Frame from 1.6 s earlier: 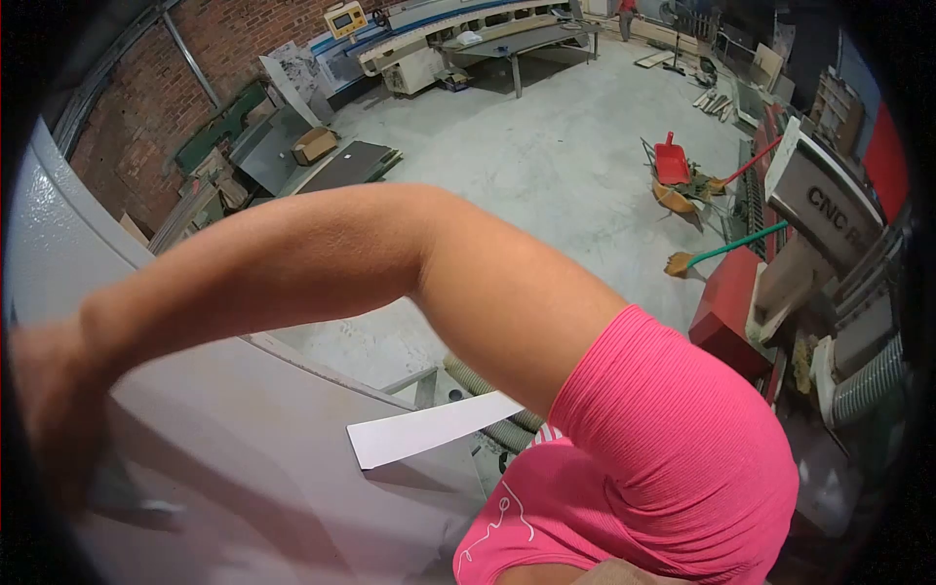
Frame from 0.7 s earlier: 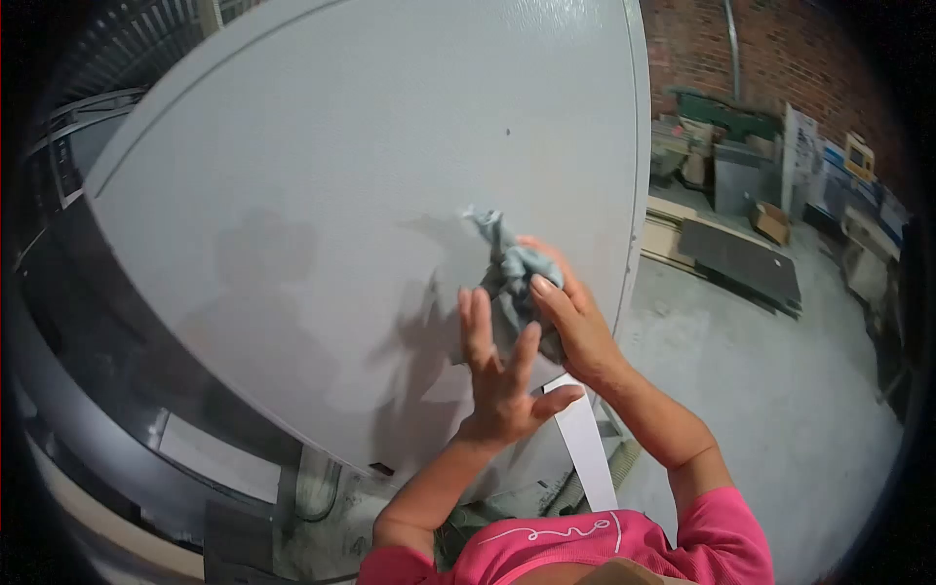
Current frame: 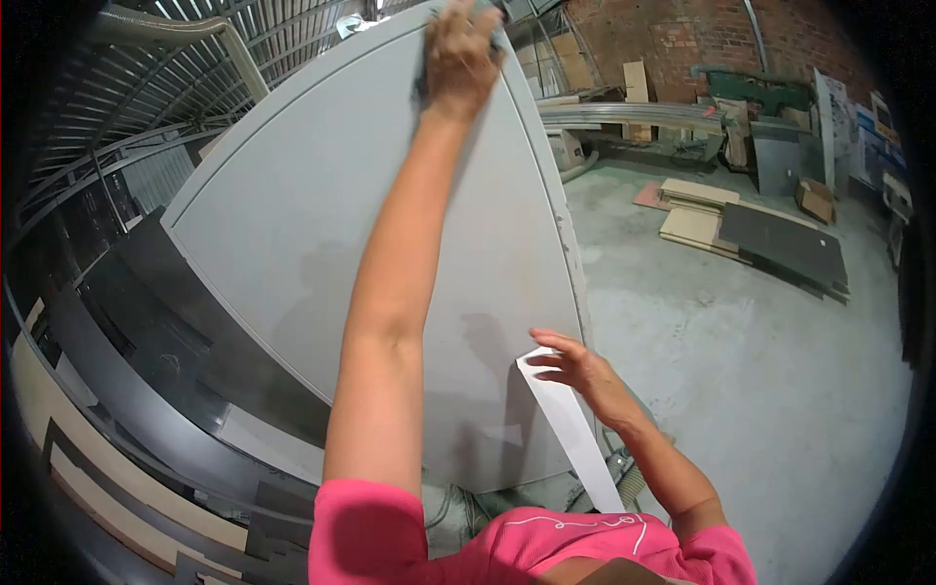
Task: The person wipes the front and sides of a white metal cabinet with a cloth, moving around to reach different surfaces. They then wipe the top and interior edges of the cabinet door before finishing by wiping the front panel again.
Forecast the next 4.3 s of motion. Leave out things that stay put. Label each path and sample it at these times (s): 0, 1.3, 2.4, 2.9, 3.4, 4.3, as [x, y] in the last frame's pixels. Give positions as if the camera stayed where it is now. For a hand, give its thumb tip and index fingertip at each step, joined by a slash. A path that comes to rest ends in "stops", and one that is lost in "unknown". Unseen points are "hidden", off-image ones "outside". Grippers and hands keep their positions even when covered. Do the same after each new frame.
light blue cleaning cloth: [456, 47] [354, 45] [394, 292] [385, 307] [384, 328] [382, 360]
left hand: [493, 47]/[492, 16] [408, 52]/[398, 20] [387, 314]/[394, 302] [388, 321]/[385, 304] unknown
right hand: [589, 353]/[538, 341] [456, 83]/[428, 35] [431, 260]/[382, 258] [413, 275]/[369, 273] unknown

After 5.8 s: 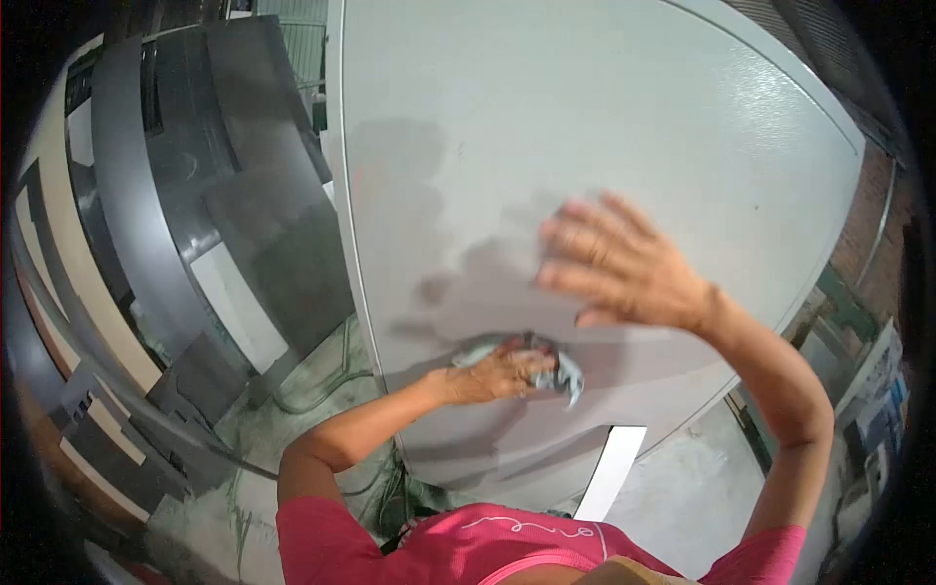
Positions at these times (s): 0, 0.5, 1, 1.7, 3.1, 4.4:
light blue cleaning cloth: [534, 366] [529, 142] [498, 227] [614, 238] [746, 78] [820, 142]
left hand: [530, 372]/[546, 356] [485, 150]/[511, 120] [484, 202]/[467, 147] [489, 205]/[477, 153] [599, 259]/[622, 208] [605, 278]/[629, 233]
right hand: [582, 308]/[538, 257] [558, 187]/[515, 143] [533, 279]/[490, 256] [653, 281]/[625, 268] [744, 129]/[723, 80] [797, 174]/[800, 148]

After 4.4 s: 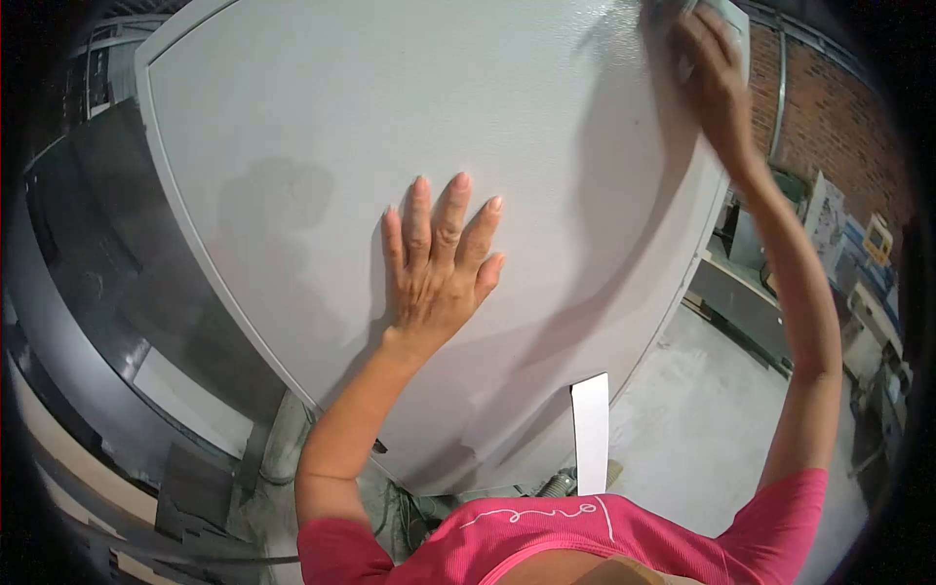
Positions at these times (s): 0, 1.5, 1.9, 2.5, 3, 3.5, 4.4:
light blue cleaning cloth: [693, 29] hidden [712, 202] hidden hidden [701, 242] [676, 207]
left hand: [494, 255]/[498, 201] [515, 290]/[518, 263] [516, 288]/[522, 261] [512, 284]/[527, 256] [494, 304]/[513, 280] [487, 313]/[508, 288] [346, 336]/[296, 317]
right hand: [675, 71]/[671, 43] [718, 162]/[729, 139] [716, 207]/[696, 206] [656, 264]/[641, 254] [672, 226]/[654, 223] [704, 240]/[682, 245] [647, 232]/[662, 216]

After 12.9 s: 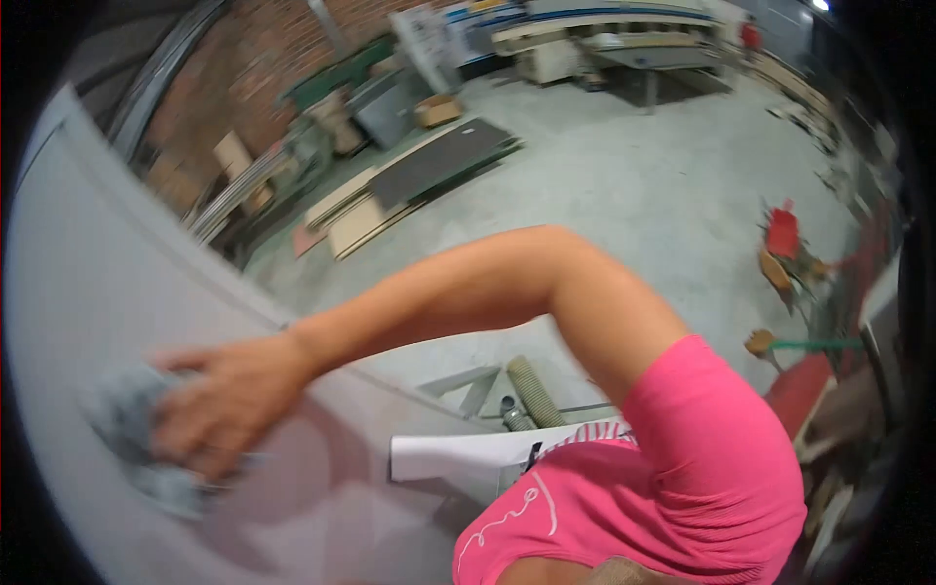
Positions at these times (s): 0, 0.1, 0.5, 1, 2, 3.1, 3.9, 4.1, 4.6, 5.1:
light blue cleaning cloth: hidden [278, 506] [79, 364] [302, 395] [559, 374] [766, 341] [721, 253] [611, 200] [468, 96] [370, 138]

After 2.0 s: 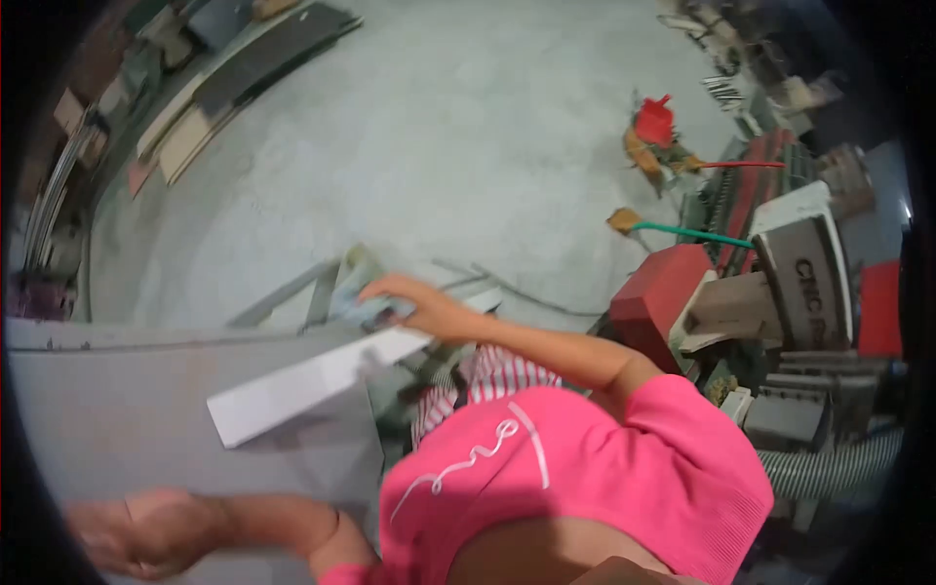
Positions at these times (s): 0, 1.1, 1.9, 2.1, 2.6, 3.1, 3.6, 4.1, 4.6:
light blue cleaning cloth: [363, 290] [639, 231] [582, 129] [439, 64] outside [103, 62] hidden hidden hidden
right hand: [388, 326]/[362, 301] [641, 243]/[637, 226] [587, 136]/[583, 123] [452, 58]/[442, 52] outside [102, 43]/[92, 71] unknown

